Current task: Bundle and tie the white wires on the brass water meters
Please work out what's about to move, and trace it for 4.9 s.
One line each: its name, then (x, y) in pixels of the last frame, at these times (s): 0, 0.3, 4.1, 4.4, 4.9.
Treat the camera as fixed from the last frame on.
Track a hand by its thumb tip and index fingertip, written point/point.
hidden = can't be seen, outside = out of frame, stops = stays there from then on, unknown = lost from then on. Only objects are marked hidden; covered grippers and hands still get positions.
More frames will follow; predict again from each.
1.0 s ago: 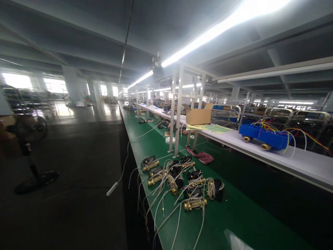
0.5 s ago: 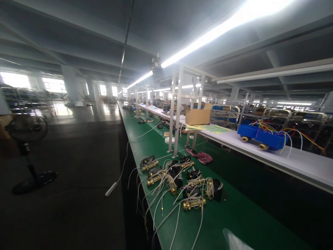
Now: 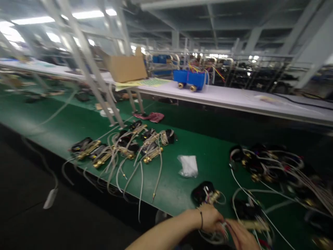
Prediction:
brass water meter with black housing and white wires: (206, 196) (213, 194) hidden hidden hidden
left hand: (227, 240)/(224, 232) (229, 235)/(228, 237) outside outside (201, 216)/(198, 221)
right hand: (228, 230)/(222, 223) (235, 227)/(225, 236) unknown

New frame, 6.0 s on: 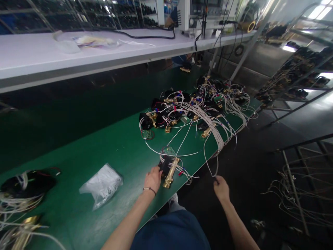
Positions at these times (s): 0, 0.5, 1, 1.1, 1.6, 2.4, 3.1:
brass water meter with black housing and white wires: (168, 169) (135, 200) (134, 207) (133, 205) (133, 207) (130, 210) (135, 205)
left hand: (160, 171)/(160, 171) (114, 216)/(115, 216) (135, 183)/(138, 191) (121, 179)/(128, 183) (140, 194)/(135, 207) (133, 185)/(137, 195) (107, 186)/(110, 191)
right hand: (214, 181)/(215, 178) (182, 186)/(182, 185) (187, 171)/(192, 172) (189, 173)/(190, 173) (151, 194)/(155, 191) (137, 209)/(146, 209) (161, 188)/(164, 191)

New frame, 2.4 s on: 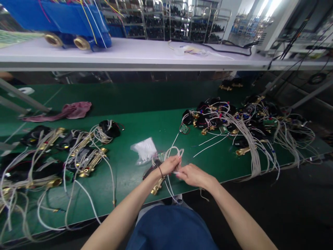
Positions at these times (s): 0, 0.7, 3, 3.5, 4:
brass water meter with black housing and white wires: (155, 179) (157, 178) hidden (151, 172) (152, 173)
white twist tie: hidden hidden (145, 156) (161, 162) (178, 169)
left hand: (181, 156)/(179, 166) (163, 148)/(163, 153) unknown
right hand: (179, 175)/(182, 179) (193, 174)/(193, 178) (149, 158)/(152, 160) (186, 180)/(186, 185) (181, 171)/(178, 170)

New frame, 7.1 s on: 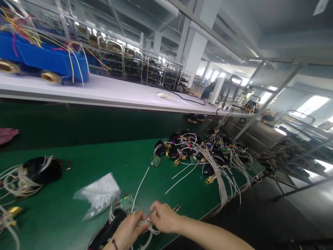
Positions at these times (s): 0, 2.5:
brass water meter with black housing and white wires: (110, 231) (120, 222)

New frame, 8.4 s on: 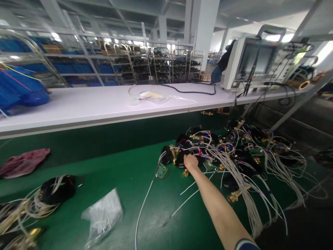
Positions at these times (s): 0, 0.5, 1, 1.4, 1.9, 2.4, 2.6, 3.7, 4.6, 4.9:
brass water meter with black housing and white wires: (185, 161) (185, 165) (162, 245) (146, 242) (166, 245) (166, 242) (166, 243) outside outside outside
right hand: (186, 156)/(188, 158) (188, 161)/(190, 159) (168, 230)/(169, 218) (160, 231)/(162, 218) (210, 204)/(203, 200) (224, 180)/(218, 174) (225, 177)/(222, 176) outside (213, 245)/(210, 245) outside

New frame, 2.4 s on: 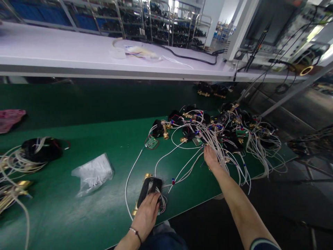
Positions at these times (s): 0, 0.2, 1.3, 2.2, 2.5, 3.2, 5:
brass water meter with black housing and white wires: (148, 193) (148, 194) (124, 207) (114, 207) (103, 218) (89, 222) hidden
left hand: (159, 203)/(162, 195) (158, 206)/(162, 199) (129, 171)/(135, 175) (93, 179)/(86, 192) (120, 182)/(122, 191) (100, 178)/(104, 188) unknown
right hand: (207, 153)/(203, 148) (209, 150)/(206, 150) (168, 206)/(170, 210) (188, 196)/(186, 197) (138, 215)/(143, 217) unknown

